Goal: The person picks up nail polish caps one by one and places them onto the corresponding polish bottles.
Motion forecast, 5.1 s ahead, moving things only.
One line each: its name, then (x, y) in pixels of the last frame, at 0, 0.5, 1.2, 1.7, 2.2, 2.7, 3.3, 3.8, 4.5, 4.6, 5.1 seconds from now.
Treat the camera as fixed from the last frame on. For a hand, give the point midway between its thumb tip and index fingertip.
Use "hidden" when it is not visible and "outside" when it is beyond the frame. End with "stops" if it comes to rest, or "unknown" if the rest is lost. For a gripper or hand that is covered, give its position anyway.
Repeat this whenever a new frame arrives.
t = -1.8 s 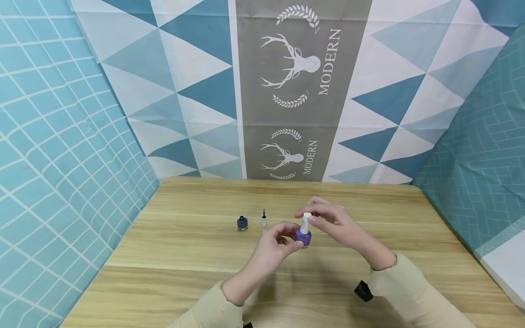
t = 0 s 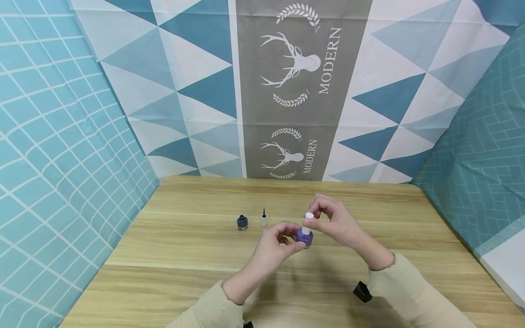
purple nail polish bottle: (304, 238) (303, 238) (302, 236) (301, 236) (307, 235) (325, 227) (345, 219) (357, 216) (363, 219) (362, 220) (359, 223)
white cap of purple nail polish: (308, 222) (306, 222) (306, 220) (303, 221) (312, 219) (330, 211) (351, 206) (364, 204) (370, 208) (368, 210) (364, 213)
left hand: (301, 239) (300, 238) (299, 236) (297, 236) (299, 234) (281, 232) (256, 225) (241, 219) (236, 215) stops
right hand: (304, 223) (298, 220) (300, 221) (296, 221) (304, 219) (322, 211) (345, 205) (357, 202) (364, 206) (363, 208) (360, 212)

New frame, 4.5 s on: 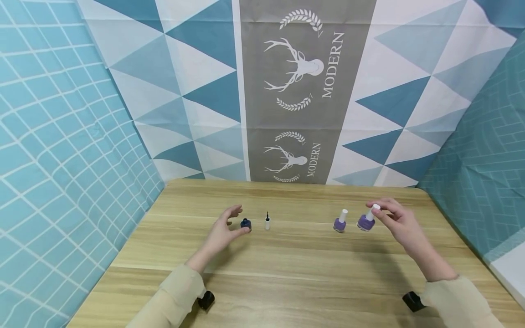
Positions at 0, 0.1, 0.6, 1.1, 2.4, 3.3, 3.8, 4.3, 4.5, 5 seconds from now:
purple nail polish bottle: (366, 222) (366, 223) (363, 227) (361, 230) (361, 234) stops
white cap of purple nail polish: (373, 211) (372, 213) (368, 217) (367, 220) stops
left hand: (240, 218) (240, 218) (240, 221) (240, 226) stops
right hand: (368, 210) (367, 212) (364, 216) (362, 218) (362, 214) (346, 197) (325, 193) (304, 200) (299, 202) (287, 210)

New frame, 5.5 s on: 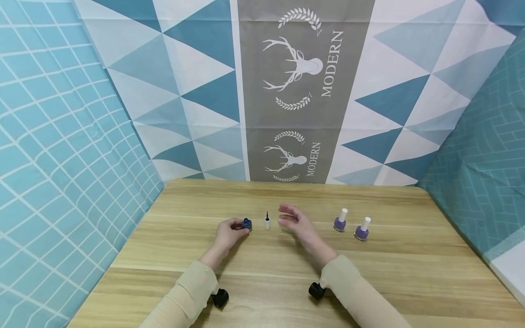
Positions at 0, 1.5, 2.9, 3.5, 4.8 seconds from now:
dark blue nail polish bottle: (247, 224) (247, 224) (249, 220) (256, 220) (263, 216)
white brush cap of blue nail polish: (267, 224) (267, 223) (286, 219) (301, 216) (329, 198)
left hand: (241, 229) (242, 229) (245, 224) (250, 224) (259, 221)
right hand: (275, 215) (262, 225) (281, 221) (296, 218) (324, 200)

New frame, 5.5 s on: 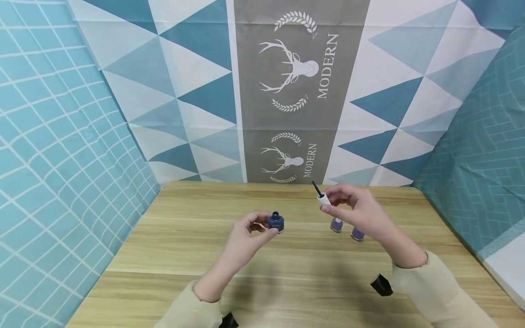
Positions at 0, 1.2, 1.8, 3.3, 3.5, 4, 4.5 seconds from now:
dark blue nail polish bottle: (276, 223) (296, 233) (298, 236) (299, 238) (299, 238) stops
white brush cap of blue nail polish: (325, 202) (326, 214) (327, 214) (321, 221) (321, 221) (317, 224) (315, 227)
left hand: (272, 226) (293, 236) (294, 240) (296, 241) stops
right hand: (321, 205) (321, 215) (321, 215) (315, 224) (314, 224) (310, 227) (308, 230)

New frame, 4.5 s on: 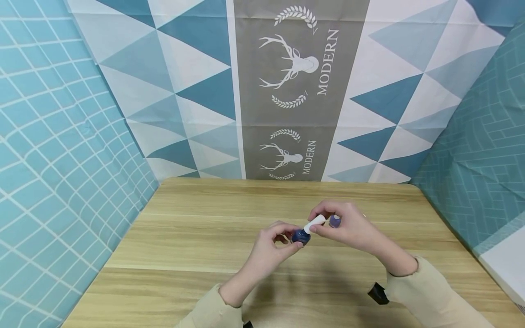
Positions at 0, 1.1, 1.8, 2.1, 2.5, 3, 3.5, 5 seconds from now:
right hand: (307, 227) (302, 227) (306, 227) (305, 228) (297, 218) stops

